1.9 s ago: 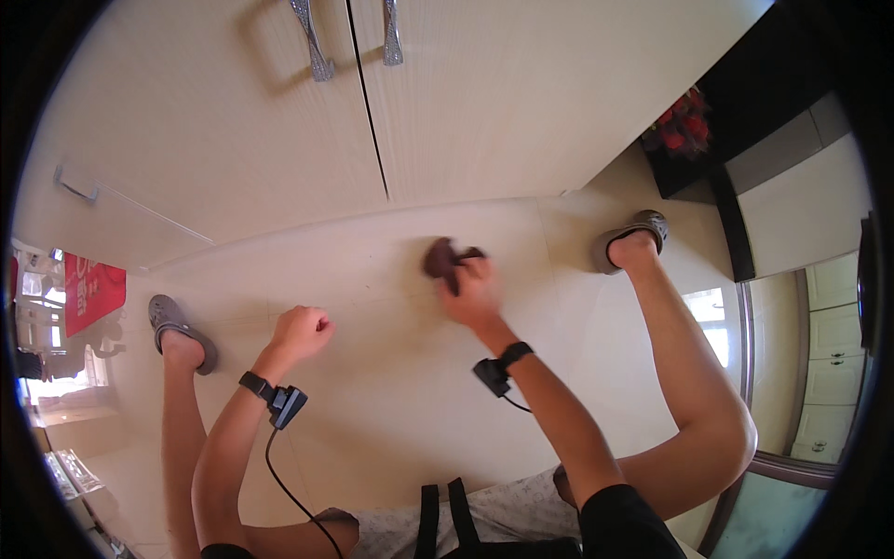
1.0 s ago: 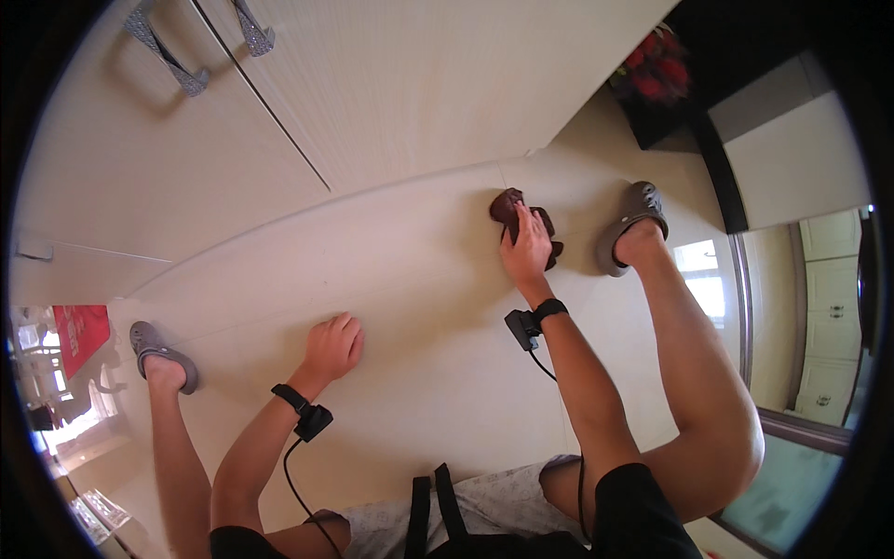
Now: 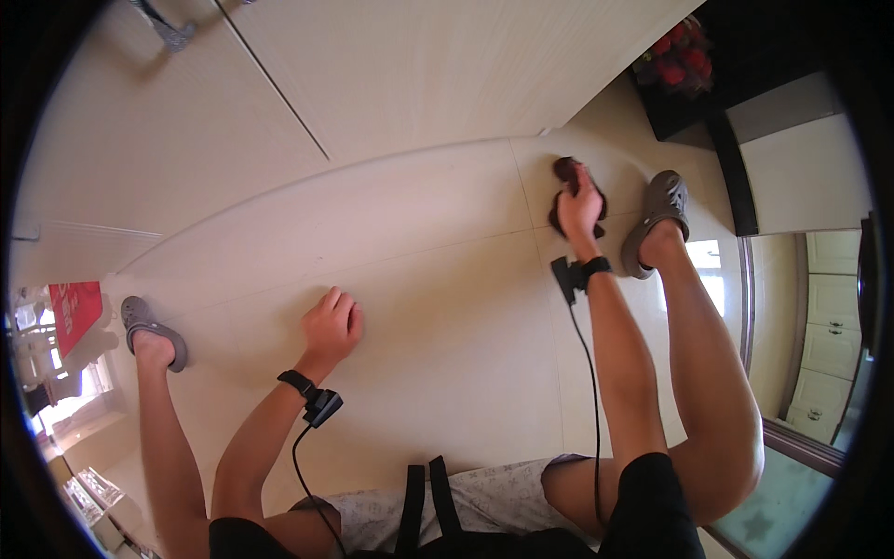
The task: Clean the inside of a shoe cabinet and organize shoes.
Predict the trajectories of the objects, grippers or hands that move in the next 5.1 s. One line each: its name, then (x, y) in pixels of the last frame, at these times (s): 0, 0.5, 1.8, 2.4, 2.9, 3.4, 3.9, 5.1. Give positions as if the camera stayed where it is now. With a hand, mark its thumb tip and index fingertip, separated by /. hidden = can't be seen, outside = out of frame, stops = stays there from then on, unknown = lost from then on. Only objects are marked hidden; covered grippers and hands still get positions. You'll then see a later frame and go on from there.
brown cleaning cloth: (576, 196) (495, 252) (461, 246) (278, 227) (326, 266) (521, 236) (528, 246) (420, 346)
left hand: (355, 301)/(352, 306) (354, 296)/(350, 301) (251, 289)/(252, 297) (252, 290)/(255, 299) (251, 287)/(254, 294) (237, 293)/(238, 299) (247, 290)/(248, 299) (250, 287)/(251, 295)
right hand: (550, 185)/(561, 163) (493, 243)/(511, 211) (433, 236)/(448, 203) (265, 235)/(249, 216) (330, 280)/(306, 276) (534, 219)/(523, 201) (500, 243)/(523, 219) (405, 332)/(414, 302)

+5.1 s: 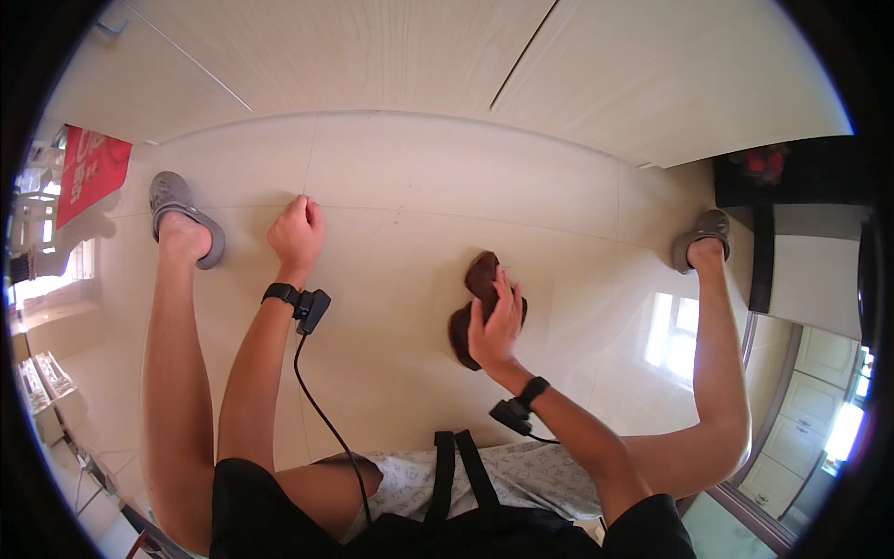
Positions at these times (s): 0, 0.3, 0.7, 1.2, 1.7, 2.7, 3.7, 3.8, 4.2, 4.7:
brown cleaning cloth: (483, 310) (456, 250) (596, 338) (657, 348) (577, 330) (404, 180) (404, 238) (395, 218) (432, 134) (516, 226)
left hand: (310, 197)/(308, 207) (317, 194)/(312, 205) (304, 191)/(298, 203) (300, 194)/(295, 203) (297, 193)/(292, 205) (318, 203)/(317, 213) (322, 200)/(321, 208) (321, 204)/(319, 212) (331, 195)/(327, 206) (142, 231)/(152, 229)
right hand: (471, 293)/(491, 266) (452, 228)/(470, 207) (624, 324)/(634, 308) (678, 327)/(694, 326) (562, 310)/(584, 291) (402, 176)/(390, 162) (376, 246)/(385, 195) (371, 211)/(377, 180) (416, 133)/(423, 119) (485, 181)/(450, 157)

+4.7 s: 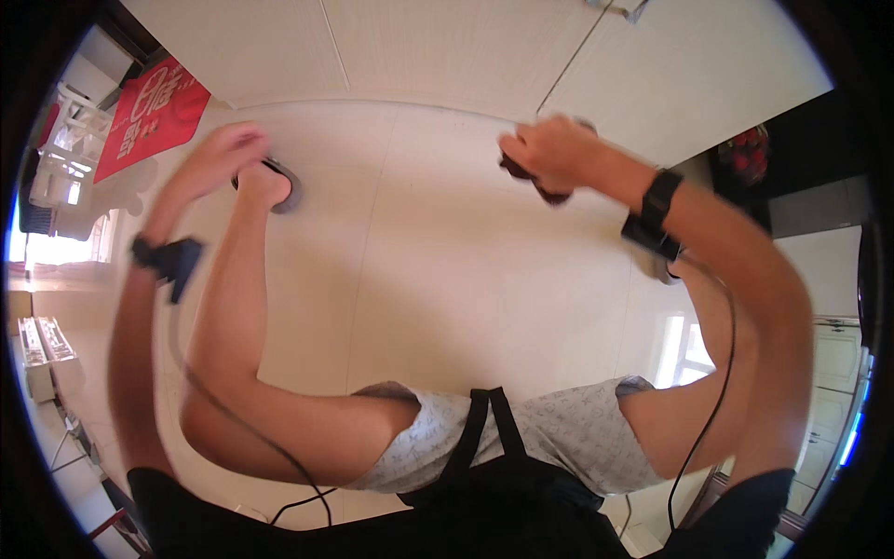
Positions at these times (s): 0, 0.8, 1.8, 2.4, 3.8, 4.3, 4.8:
brown cleaning cloth: (542, 170) (263, 163) (275, 337) (311, 179) (309, 306) (368, 156) (520, 194)
left hand: (221, 152)/(225, 159) (289, 153)/(285, 144) (220, 262)/(222, 264) (215, 408)/(216, 391) (215, 239)/(213, 239) (296, 179)/(292, 181) (287, 180)/(282, 184)
right hand: (518, 137)/(494, 118) (284, 150)/(273, 147) (261, 352)/(253, 345) (304, 185)/(293, 178) (303, 308)/(291, 300) (374, 163)/(360, 149) (509, 190)/(509, 164)

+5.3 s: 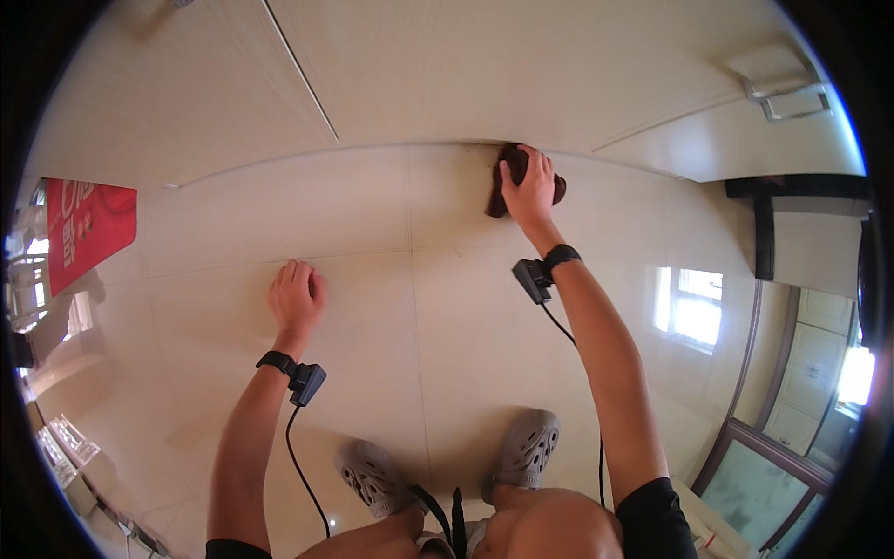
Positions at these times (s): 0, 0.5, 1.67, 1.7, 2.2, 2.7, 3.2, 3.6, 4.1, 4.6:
brown cleaning cloth: (520, 182) (476, 226) (468, 240) (473, 247) (454, 278) (393, 180) (381, 244) (378, 263) (430, 313) (430, 364)
left hand: (314, 268)/(310, 274) (308, 266)/(304, 270) (316, 267)/(313, 272) (312, 269)/(309, 275) (297, 294)/(294, 301) (300, 298)/(296, 306) (297, 294)/(294, 302) (300, 295)/(296, 301) (297, 296)/(294, 301) (370, 336)/(379, 332)
right hand: (505, 161)/(521, 144) (500, 210)/(505, 184) (480, 234)/(481, 201) (487, 243)/(489, 209) (422, 266)/(466, 242) (374, 190)/(369, 162) (379, 286)/(357, 241) (370, 283)/(360, 249) (415, 300)/(416, 301) (439, 324)/(407, 337)

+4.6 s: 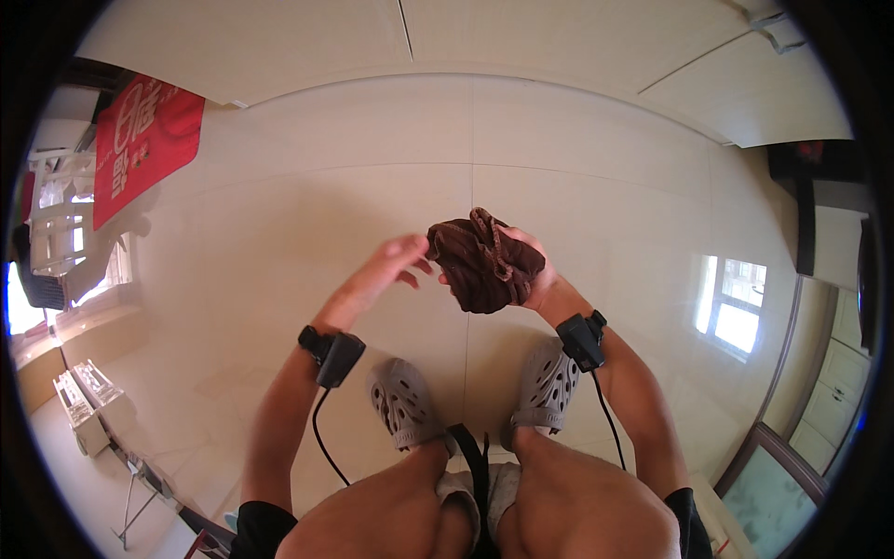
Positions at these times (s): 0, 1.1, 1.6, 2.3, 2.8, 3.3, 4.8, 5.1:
brown cleaning cloth: (483, 261) (453, 279) (450, 271) (461, 270) (460, 261) (452, 249) (452, 165) (492, 153)
left hand: (425, 235)/(433, 239) (413, 270)/(418, 246) (389, 272)/(394, 257) (438, 293)/(428, 297) (455, 293)/(459, 268) (434, 271)/(429, 246) (443, 191)/(451, 158) (374, 39)/(365, 17)
right hand: (496, 219)/(462, 233) (502, 264)/(500, 254) (516, 245)/(505, 238) (478, 255)/(490, 247) (480, 259)/(488, 233) (466, 263)/(477, 221) (465, 153)/(449, 146) (485, 148)/(505, 138)

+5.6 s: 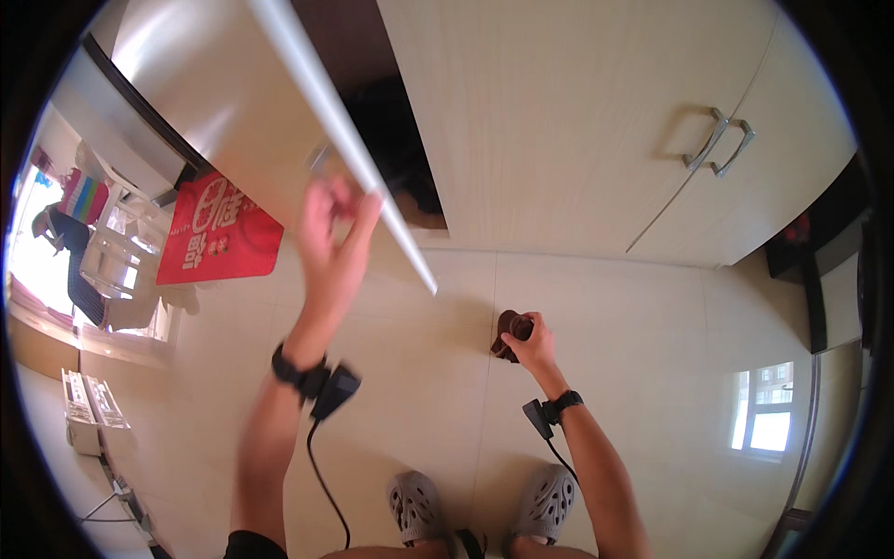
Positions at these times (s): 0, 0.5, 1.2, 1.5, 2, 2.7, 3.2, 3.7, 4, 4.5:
brown cleaning cloth: (511, 334) (512, 336) (503, 338) (499, 338) (467, 321) (485, 361) (504, 322) (520, 330) (516, 328) (510, 322)
light wood cabinet door: (265, 119) (157, 226) (143, 237) stops
black tote bag: (391, 140) (391, 140) (391, 140) (391, 140) (391, 140) (303, 198) (372, 401) (405, 405) stops
gray printed tote bag: hidden (377, 193) (377, 193) (377, 193) (377, 193) (377, 193) (377, 193) (377, 193) (370, 150) (356, 294)
left hand: (362, 220)/(339, 218) (252, 344)/(228, 320) (152, 367)/(146, 352) (167, 359)/(158, 363) (318, 125)/(288, 142) (234, 245)/(218, 219) (282, 372)/(271, 338) (389, 205)/(379, 174) (374, 195)/(378, 181) (379, 362)/(386, 343)
right hand: (505, 334)/(525, 316) (504, 335)/(523, 315) (497, 339)/(513, 320) (496, 338)/(509, 316) (473, 339)/(465, 308) (488, 368)/(488, 342) (510, 327)/(514, 305) (518, 331)/(526, 315) (517, 327)/(525, 312) (519, 321)/(525, 310)

